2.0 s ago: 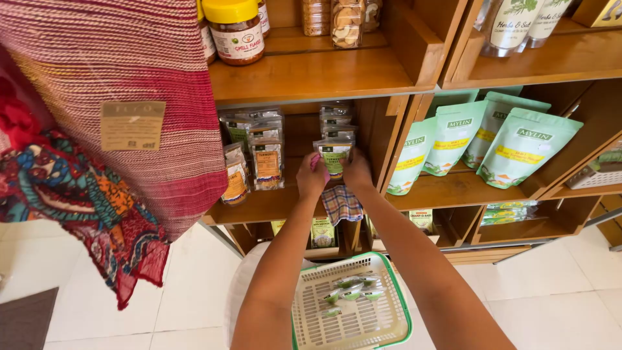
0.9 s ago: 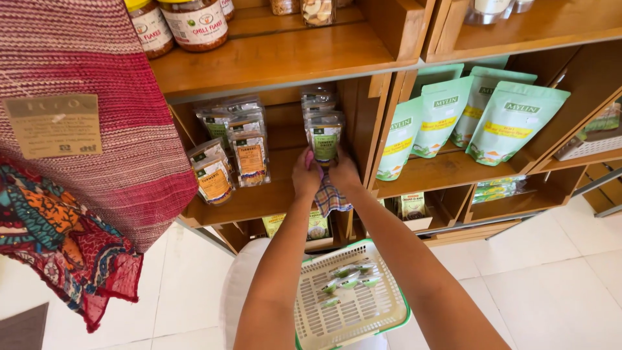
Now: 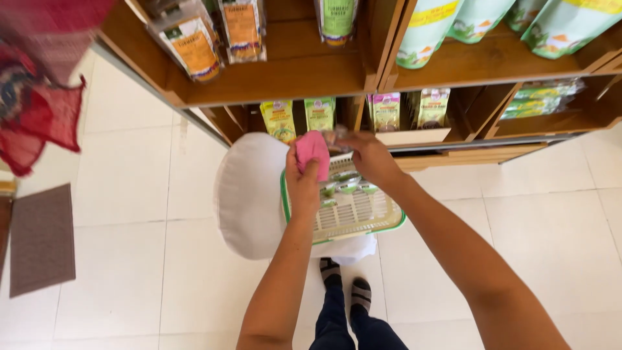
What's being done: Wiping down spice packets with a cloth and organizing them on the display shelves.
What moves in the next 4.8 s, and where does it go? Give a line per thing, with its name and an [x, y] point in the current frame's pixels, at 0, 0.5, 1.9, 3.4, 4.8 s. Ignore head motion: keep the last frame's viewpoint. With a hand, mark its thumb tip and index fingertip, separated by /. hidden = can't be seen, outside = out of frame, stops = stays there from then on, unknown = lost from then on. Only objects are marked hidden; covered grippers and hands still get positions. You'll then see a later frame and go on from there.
pink cloth: [313, 153] [359, 208] [393, 232] [420, 245] [551, 256]
plaid cloth: [336, 140] [375, 216] [386, 235] stops
green-label turmeric ginger packet: hidden hidden [418, 211] [502, 244] [538, 224]
left hand: [315, 159]/[300, 139] [363, 212]/[360, 200] [391, 227]/[391, 205] [417, 220]/[429, 198] [510, 282]/[572, 235]
right hand: [358, 154]/[339, 141] [382, 216]/[371, 212] [460, 203]/[453, 204] [501, 308]/[539, 236] [572, 215]/[523, 184]

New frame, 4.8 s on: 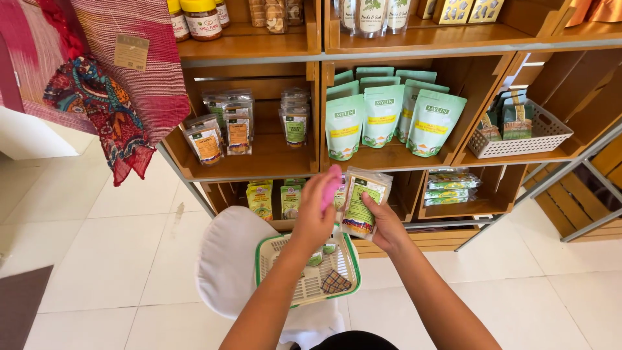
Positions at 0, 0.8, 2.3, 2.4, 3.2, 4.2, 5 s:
pink cloth: [331, 187] [343, 185] [358, 207] [351, 202] [351, 206] [359, 202] [374, 220]
green-label turmeric ginger packet: [362, 204] [345, 219] [366, 197] [366, 198] [361, 193] [365, 220] [386, 205]
left hand: [328, 204]/[328, 174] [330, 191]/[344, 177] [346, 217]/[362, 209] [339, 213]/[351, 204] [340, 223]/[353, 204] [347, 213]/[360, 199] [368, 232]/[374, 214]
right hand: [366, 194]/[356, 189] [349, 227]/[339, 213] [371, 199]/[361, 196] [373, 196]/[364, 193] [372, 191]/[352, 195] [375, 205]/[349, 210] [400, 196]/[369, 197]

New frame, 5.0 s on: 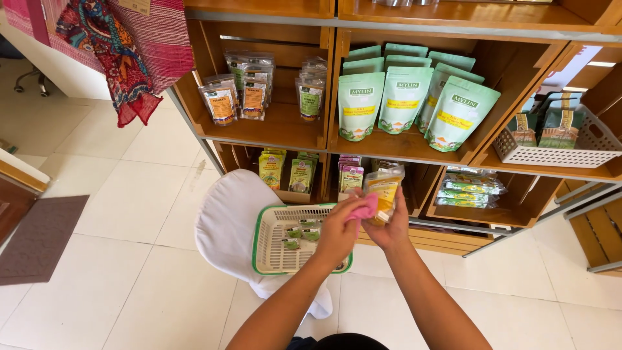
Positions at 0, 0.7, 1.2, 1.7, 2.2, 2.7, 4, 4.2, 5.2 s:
pink cloth: [363, 207] [314, 202] [277, 157] [285, 122] [293, 109] [298, 112] [276, 125] [286, 142] [284, 230]
green-label turmeric ginger packet: [383, 194] [327, 171] [293, 137] [295, 110] [306, 106] [307, 102] [300, 102] stops
left hand: [354, 218]/[364, 201] [309, 195]/[311, 180] [278, 156]/[281, 137] [284, 117]/[286, 109] [293, 111]/[295, 102] [297, 113]/[298, 104] [266, 116]/[270, 111] [277, 128]/[284, 127] [284, 228]/[287, 227]
right hand: [399, 188]/[367, 182] [329, 175]/[334, 159] [296, 144]/[304, 133] [299, 110]/[303, 110] [313, 105]/[329, 99] [306, 119]/[319, 108] [277, 132]/[282, 126] [286, 142]/[292, 138] [310, 234]/[312, 232]

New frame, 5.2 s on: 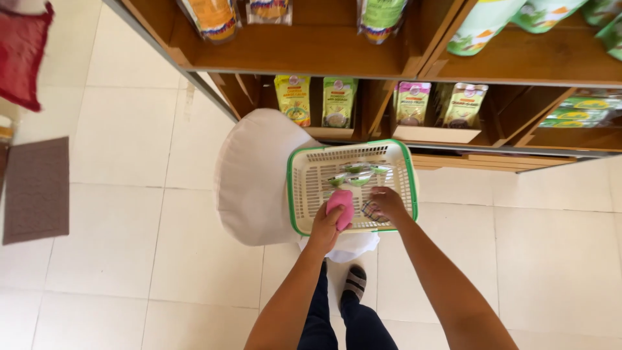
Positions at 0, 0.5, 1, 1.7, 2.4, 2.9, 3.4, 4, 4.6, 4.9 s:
pink cloth: [340, 207] [348, 227] [350, 230] [402, 250] [386, 278] [503, 344] [517, 299] [523, 267] [480, 292] [460, 259]
green-label turmeric ginger packet: hidden [363, 178] [366, 189] [463, 248] [544, 304] [494, 275] [465, 267] [430, 247] [455, 206] [451, 213]
left hand: [341, 206]/[342, 199] [347, 229]/[351, 214] [353, 234]/[354, 220] [399, 247]/[406, 233] [397, 287]/[391, 254] [456, 348]/[517, 338] [464, 290]/[543, 288] [481, 272]/[542, 260] [450, 307]/[494, 296] [421, 267]/[466, 248]
right hand: [369, 199]/[369, 193] [376, 181]/[372, 165] [374, 188]/[375, 188] [542, 267]/[531, 263] [566, 335]/[531, 282] [490, 310]/[477, 263] [456, 298]/[471, 241] [418, 261]/[444, 204] [490, 236]/[447, 217] [476, 221]/[443, 201]

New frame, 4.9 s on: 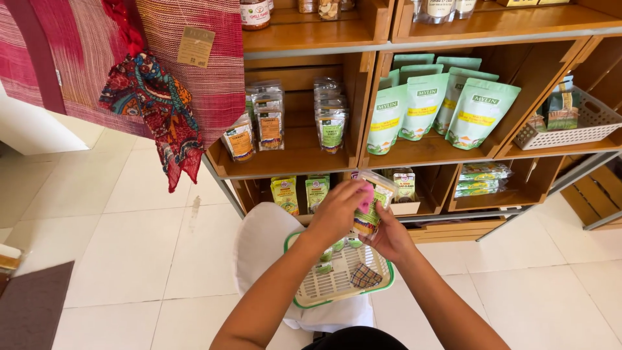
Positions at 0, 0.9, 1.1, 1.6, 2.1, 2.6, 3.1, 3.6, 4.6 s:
pink cloth: [365, 197] [354, 226] [350, 229] [347, 236] [332, 243] [305, 208] [290, 160] [289, 141] hidden
green-label turmeric ginger packet: [373, 204] [381, 197] [388, 199] [378, 247] [376, 253] [327, 195] [301, 151] [291, 124] [296, 103]
left hand: [354, 205]/[366, 192] [356, 227]/[354, 215] [349, 230]/[350, 219] [348, 231]/[352, 221] [325, 237]/[329, 233] [312, 202]/[310, 194] [287, 150]/[289, 147] [280, 132]/[281, 130] [286, 105]/[291, 106]
right hand: [382, 203]/[369, 201] [388, 202]/[386, 193] [395, 205]/[392, 195] [393, 241]/[376, 234] [384, 250]/[374, 245] [335, 201]/[335, 190] [306, 156]/[313, 144] [298, 139]/[307, 123] [307, 120]/[307, 118]

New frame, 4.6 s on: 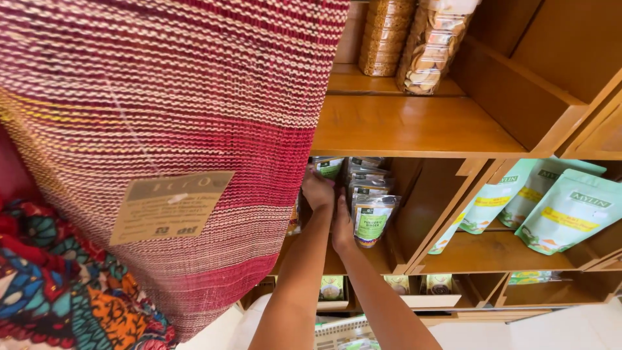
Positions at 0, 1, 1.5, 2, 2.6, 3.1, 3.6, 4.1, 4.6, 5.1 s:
pink cloth: hidden hidden hidden hidden [340, 197] [346, 287] outside outside outside outside
left hand: [313, 170]/[319, 169] [319, 180]/[316, 171] [325, 177]/[326, 164] [338, 183]/[343, 171] [340, 195]/[338, 179] [340, 285]/[329, 267] outside/[363, 347] outside outside outside
right hand: [343, 196]/[340, 188] [353, 202]/[350, 192] [343, 200]/[340, 191] [346, 209]/[341, 199] [366, 232]/[352, 221] [391, 289]/[369, 282] outside outside outside outside

